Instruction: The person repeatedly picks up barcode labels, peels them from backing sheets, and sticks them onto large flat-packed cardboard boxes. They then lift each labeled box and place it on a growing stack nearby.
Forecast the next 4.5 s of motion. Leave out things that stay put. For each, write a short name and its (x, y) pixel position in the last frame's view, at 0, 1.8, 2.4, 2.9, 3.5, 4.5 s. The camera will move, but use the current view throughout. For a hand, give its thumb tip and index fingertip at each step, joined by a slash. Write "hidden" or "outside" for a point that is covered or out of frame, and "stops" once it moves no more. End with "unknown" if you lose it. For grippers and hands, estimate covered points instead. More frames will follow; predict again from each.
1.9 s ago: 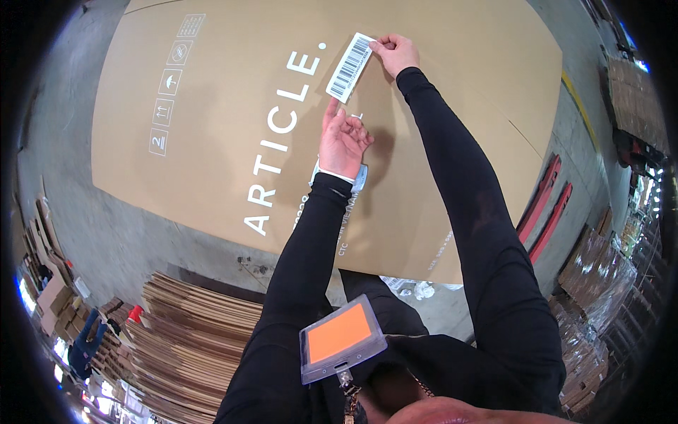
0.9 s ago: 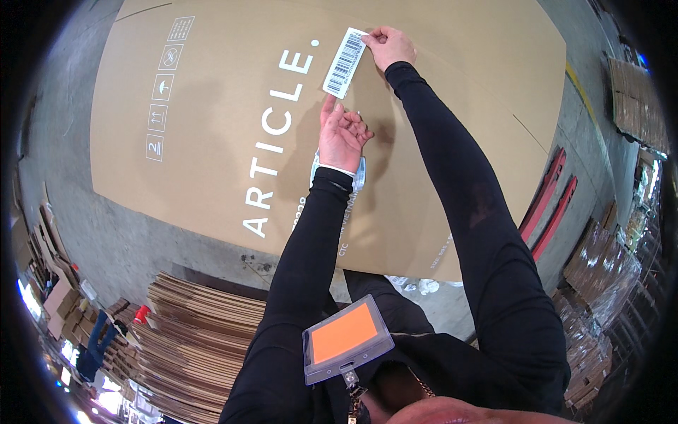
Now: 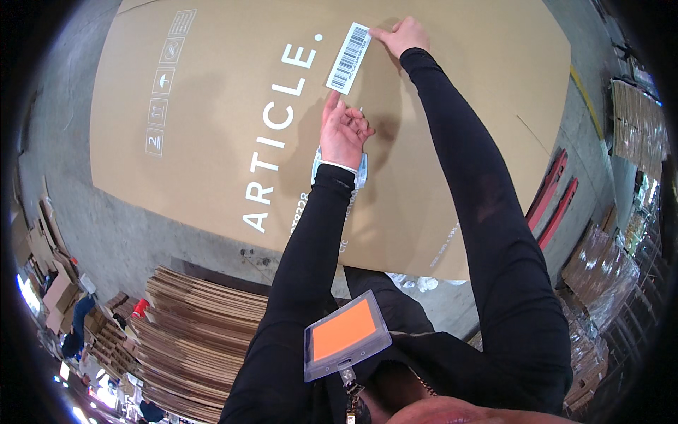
white barcode label: (349, 57) (341, 51) (388, 98) (413, 144) (402, 140) (390, 143)
large flat ARTICLE cardboard box: (312, 106) (256, 102) (250, 155) (272, 166) (250, 278) (388, 327)
white label backing paper: hidden (457, 260) (457, 260) (457, 260) (457, 260) (395, 246)
left hand: (337, 104)/(339, 89) (205, 198)/(213, 206) (276, 260)/(282, 263) (180, 247)/(163, 239) (200, 260)/(196, 253) (347, 282)/(343, 276)
right hand: (372, 30)/(393, 32) (340, 253)/(336, 248) (370, 262)/(358, 252) (377, 267)/(391, 265) (353, 280)/(378, 281) (343, 305)/(344, 303)

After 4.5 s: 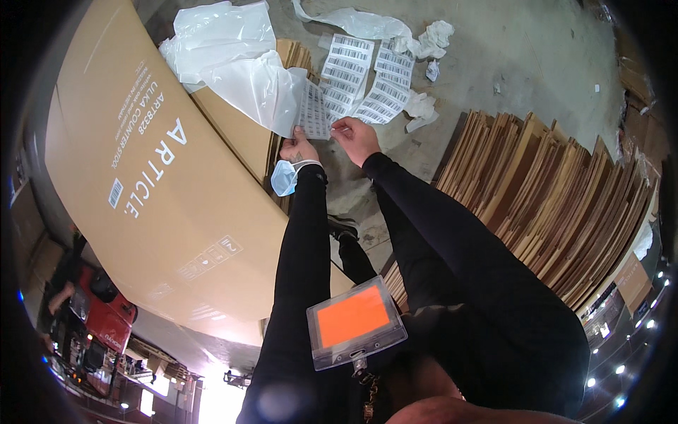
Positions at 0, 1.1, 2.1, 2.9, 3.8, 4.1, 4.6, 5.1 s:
white barcode label: hidden (334, 133) (284, 266) (220, 358) (211, 343) (205, 336) (202, 328) (202, 327)
large flat ARTICLE cardboard box: (143, 201) (143, 201) (143, 201) (188, 214) (175, 243) stops
white label backing paper: (242, 66) (236, 88) (210, 81) stops
left hand: (298, 125)/(297, 128) (282, 145)/(293, 151) (281, 292)/(275, 292) (241, 352)/(235, 349) (225, 349)/(222, 346) (225, 339)/(220, 331) (206, 336)/(208, 322) (204, 333)/(208, 321)
right hand: (332, 131)/(334, 125) (338, 118)/(339, 117) (298, 258)/(299, 235) (347, 194)/(350, 181) (203, 320)/(204, 316) (188, 322)/(189, 318) (192, 316)/(189, 313) (193, 317)/(189, 313)

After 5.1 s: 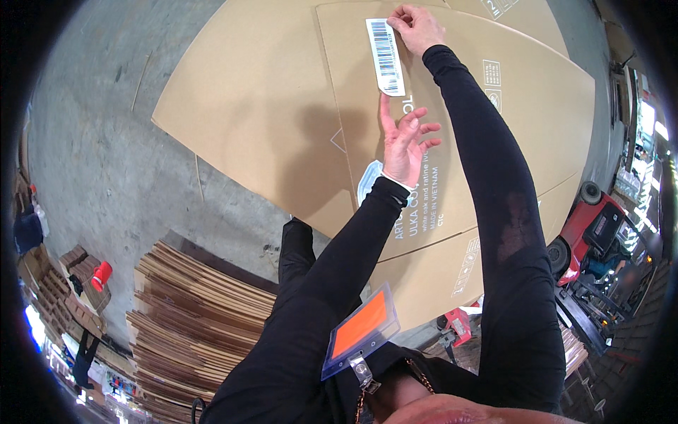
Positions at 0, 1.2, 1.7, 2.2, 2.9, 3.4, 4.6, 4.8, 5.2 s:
white barcode label: (536, 218) (536, 218) (536, 218) (536, 218) (534, 208) (538, 233) hidden hidden hidden
white barcode label: (386, 57) (393, 74) (386, 74) (401, 60) (475, 145) (543, 141) hidden hidden hidden
large flat ARTICLE cardboard box: (471, 148) (471, 148) (471, 148) (471, 148) (468, 170) (490, 204) hidden hidden hidden
left hand: (416, 119)/(386, 91) (422, 120)/(394, 91) (413, 175)/(397, 142) (396, 225)/(394, 210) (376, 290)/(363, 278) (370, 285)/(356, 272) unknown
right hand: (389, 19)/(397, 17) (361, 58)/(371, 15) (359, 55)/(372, 14) (382, 274)/(386, 254) (433, 296)/(430, 293) (429, 313)/(425, 305) unknown

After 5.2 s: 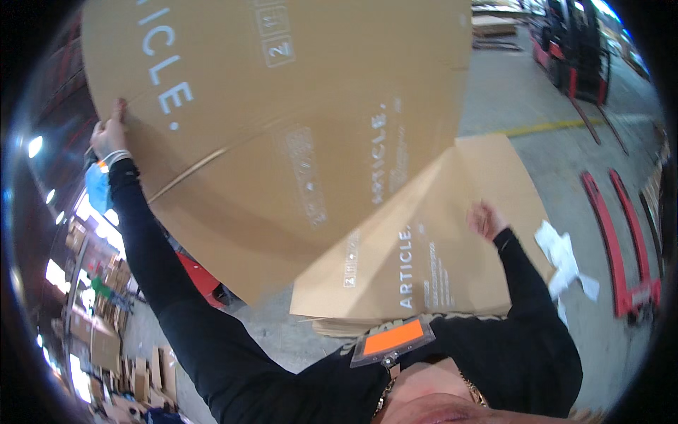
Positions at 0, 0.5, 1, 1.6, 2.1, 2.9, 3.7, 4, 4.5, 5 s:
large flat ARTICLE cardboard box: (275, 122) (267, 151) (286, 165) (345, 191) (386, 199) (404, 200) (439, 198) stops
white label backing paper: (559, 260) (559, 260) (559, 260) (559, 260) (559, 260) (559, 260) (559, 260) (559, 260) (544, 249) (533, 260)
left hand: (126, 88)/(119, 109) (119, 106)/(117, 116) (134, 141)/(131, 154) (230, 145)/(226, 140) (336, 266)/(344, 231) (295, 256)/(319, 237) (479, 265)/(472, 262) (553, 284)/(547, 270) (571, 281)/(570, 274) (561, 265)/(561, 261)
right hand: (484, 200)/(474, 205) (382, 232)/(373, 252) (409, 243)/(405, 252) (402, 257)/(392, 262) (377, 238)/(378, 246) (445, 257)/(441, 264) (519, 322)/(514, 326) (558, 311)/(560, 311) (575, 252)/(579, 249) (569, 246)/(569, 241)

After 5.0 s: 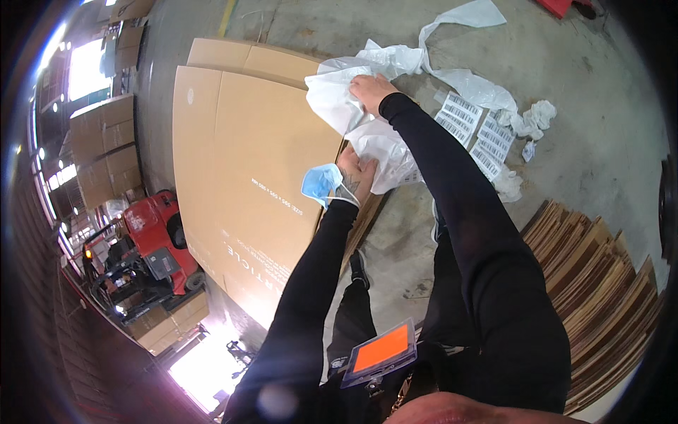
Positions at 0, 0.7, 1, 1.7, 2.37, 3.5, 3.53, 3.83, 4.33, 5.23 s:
white label backing paper: (355, 111) (346, 159) (331, 178) (353, 103) (492, 87) (479, 165) (481, 163) (455, 182) (439, 250) (485, 351)
left hand: (365, 159)/(360, 148) (330, 210)/(328, 196) (310, 244)/(308, 229) (367, 108)/(367, 94) (451, 159)/(451, 143) (414, 159)/(439, 170) (417, 167)/(441, 171) (426, 175)/(436, 168) (419, 170)/(422, 169) (473, 282)/(471, 276)
right hand: (355, 100)/(347, 93) (398, 119)/(389, 84) (398, 115)/(398, 70) (385, 90)/(373, 51) (523, 58)/(515, 42) (523, 110)/(507, 103) (527, 108)/(511, 101) (547, 88)/(543, 78) (584, 97)/(603, 87) (484, 303)/(504, 272)

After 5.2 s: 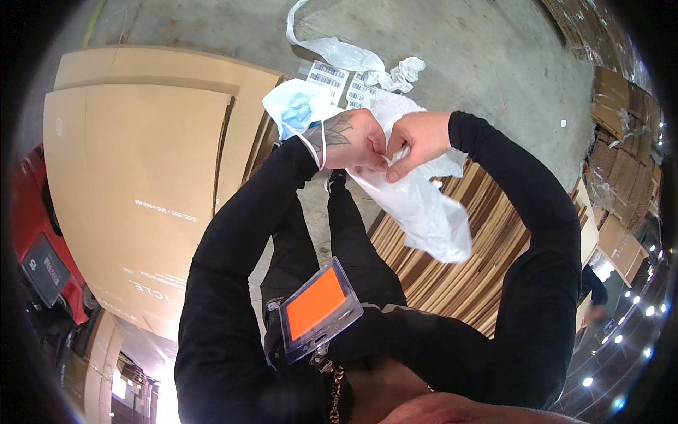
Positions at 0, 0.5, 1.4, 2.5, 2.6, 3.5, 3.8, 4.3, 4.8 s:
white label backing paper: (415, 191) (432, 208) (445, 204) (420, 207) (421, 205) (423, 204) (425, 200) (418, 193) (422, 176)
left hand: (378, 165)/(374, 163) (400, 181)/(398, 181) (415, 167)/(413, 165) (397, 176)/(403, 181) (393, 173)/(400, 180) (396, 176)/(401, 175) (391, 161)/(396, 160) (384, 177)/(384, 165) (374, 176)/(376, 152)
right hand: (394, 184)/(405, 164) (417, 198)/(406, 181) (433, 174)/(430, 171) (417, 192)/(410, 185) (415, 189)/(410, 185) (405, 180)/(395, 176) (409, 169)/(407, 168) (421, 185)/(414, 166) (439, 163)/(429, 149)

